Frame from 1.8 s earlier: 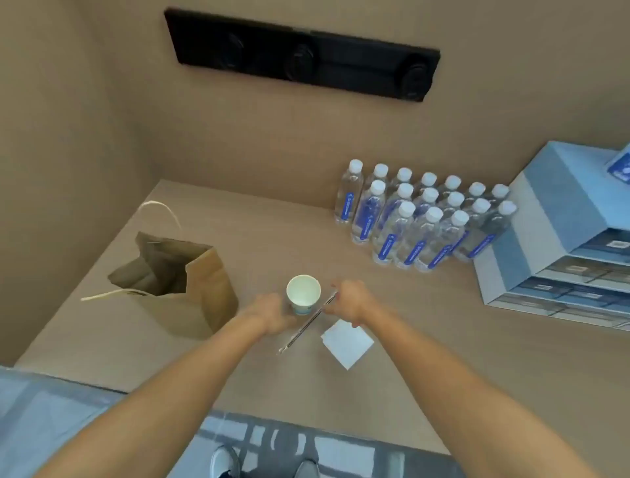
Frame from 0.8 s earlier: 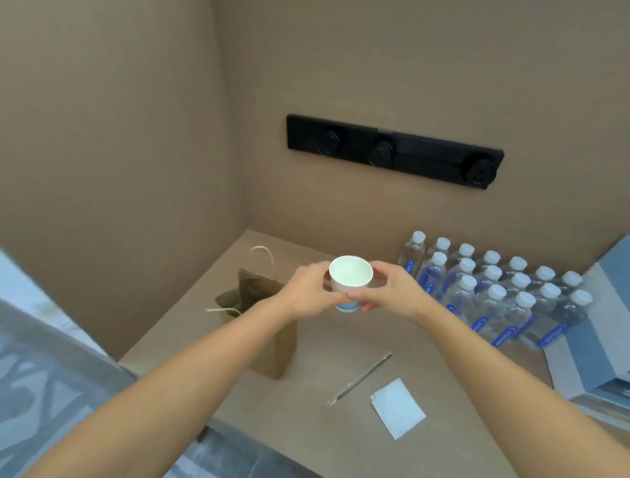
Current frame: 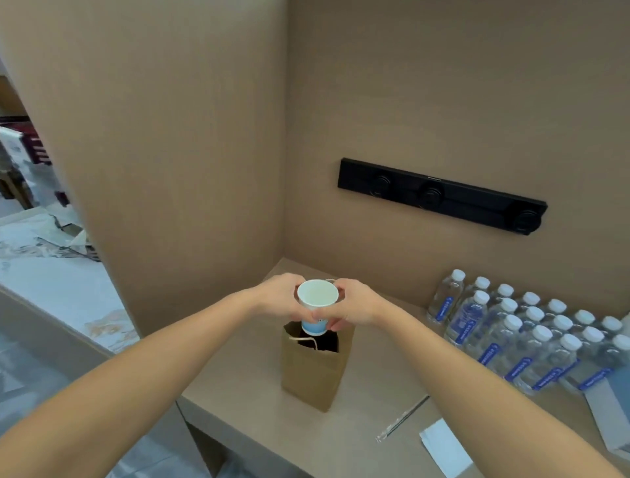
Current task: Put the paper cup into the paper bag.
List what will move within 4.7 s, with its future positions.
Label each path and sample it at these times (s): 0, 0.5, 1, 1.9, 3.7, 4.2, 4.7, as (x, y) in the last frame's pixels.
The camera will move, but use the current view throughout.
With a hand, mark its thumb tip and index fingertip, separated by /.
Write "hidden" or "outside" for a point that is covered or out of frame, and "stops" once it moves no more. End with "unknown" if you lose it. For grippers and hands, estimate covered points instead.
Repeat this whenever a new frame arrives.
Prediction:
white and blue paper cup: (317, 304) (316, 311) (325, 315) hidden (325, 353) (332, 344) (332, 344)
left hand: (320, 321)/(310, 303) (313, 324)/(308, 305) (323, 330)/(318, 305) (317, 346)/(314, 329) (329, 357)/(327, 354) unknown
right hand: (311, 318)/(320, 301) (314, 328)/(324, 316) (322, 331)/(338, 317) (321, 347)/(329, 334) unknown

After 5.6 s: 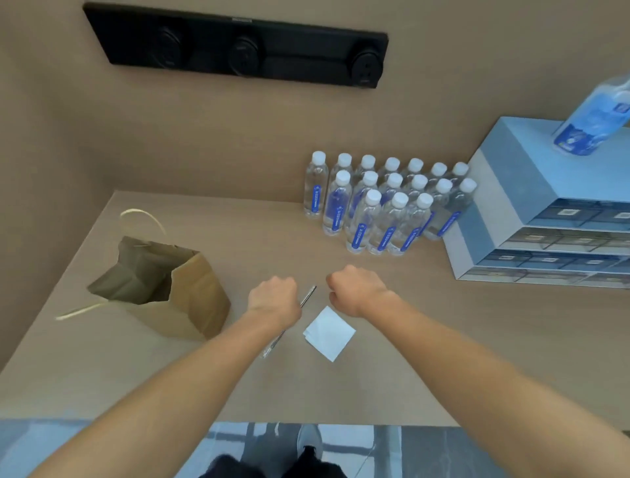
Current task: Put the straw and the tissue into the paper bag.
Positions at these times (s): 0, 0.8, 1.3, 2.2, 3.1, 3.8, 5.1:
wrapped straw: (290, 320) (295, 315) (292, 314) (115, 197) (103, 227) (132, 223) hidden
white folded tissue: (330, 333) (323, 337) (321, 338) (179, 275) (114, 262) (139, 259) (151, 265)
left hand: (290, 299)/(288, 294) (280, 329)/(279, 328) (281, 328)/(282, 331) (115, 247)/(118, 250) (109, 255)/(102, 262) (121, 251)/(111, 258) (118, 254)/(136, 246)
right hand: (338, 289)/(340, 289) (333, 326)/(336, 310) (335, 326)/(330, 325) (207, 259)/(199, 267) (159, 244)/(137, 247) (156, 248)/(154, 253) (171, 251)/(170, 255)

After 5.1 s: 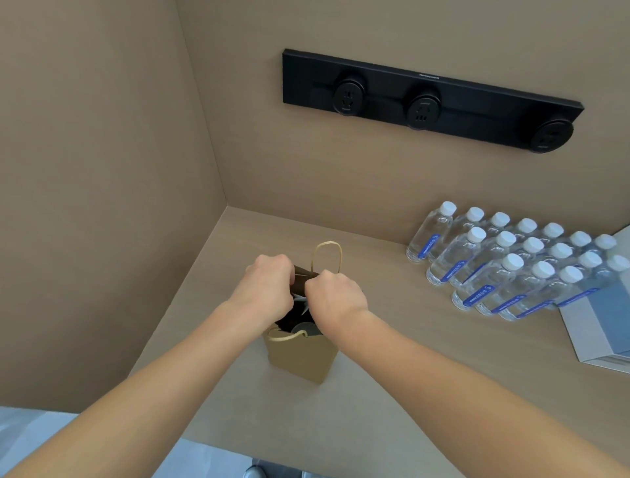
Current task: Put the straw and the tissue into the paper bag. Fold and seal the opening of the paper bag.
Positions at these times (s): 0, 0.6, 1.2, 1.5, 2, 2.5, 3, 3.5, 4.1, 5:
white folded tissue: (305, 306) hidden hidden hidden hidden (329, 316) (329, 316) hidden hidden hidden
brown paper bag: (302, 343) (305, 337) (307, 337) (314, 332) (322, 332) (325, 329) (322, 326) (319, 324) (318, 328) (314, 334)
left hand: (279, 290)/(292, 283) (258, 311)/(272, 300) (263, 316)/(270, 307) (267, 314)/(274, 306) (289, 308)/(292, 304) (298, 292)/(292, 300) (293, 299)/(299, 278) (303, 341)/(309, 266) (284, 308)/(298, 309) (309, 308)/(309, 303)
right hand: (326, 295)/(320, 297) (303, 297)/(300, 299) (314, 295)/(312, 296) (328, 313)/(323, 304) (332, 300)/(327, 295) (361, 293)/(384, 307) (356, 308)/(356, 287) (345, 345)/(346, 288) (357, 326)/(348, 319) (331, 305)/(329, 305)

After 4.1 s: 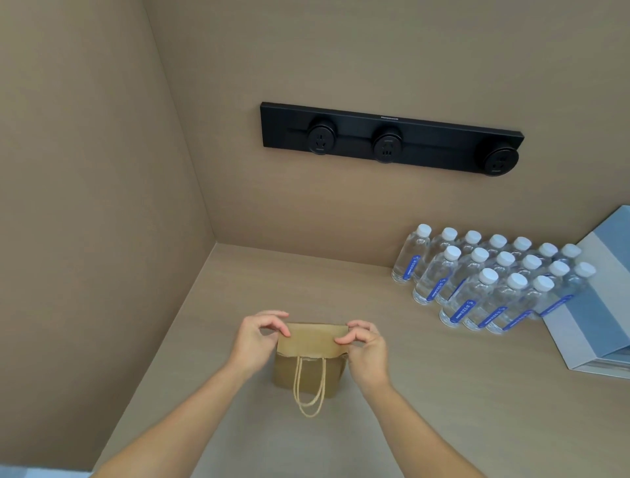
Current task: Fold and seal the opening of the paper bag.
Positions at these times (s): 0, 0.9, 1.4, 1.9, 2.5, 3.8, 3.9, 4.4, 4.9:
brown paper bag: (310, 357) (307, 364) (305, 364) (303, 367) (306, 365) (314, 367) (313, 368) (313, 372) (315, 364)
left hand: (274, 339)/(288, 337) (299, 336)/(299, 332) (299, 328)/(299, 328) (298, 333)/(302, 330) (281, 331)/(281, 331) (299, 350)/(300, 348) (300, 349)/(299, 348) (299, 340)/(284, 343) (302, 335)/(307, 331)
right hand: (348, 350)/(337, 344) (320, 332)/(318, 332) (328, 327)/(326, 330) (312, 330)/(311, 333) (334, 335)/(333, 337) (345, 345)/(341, 338) (346, 345)/(338, 341) (345, 333)/(344, 335) (344, 332)/(334, 331)

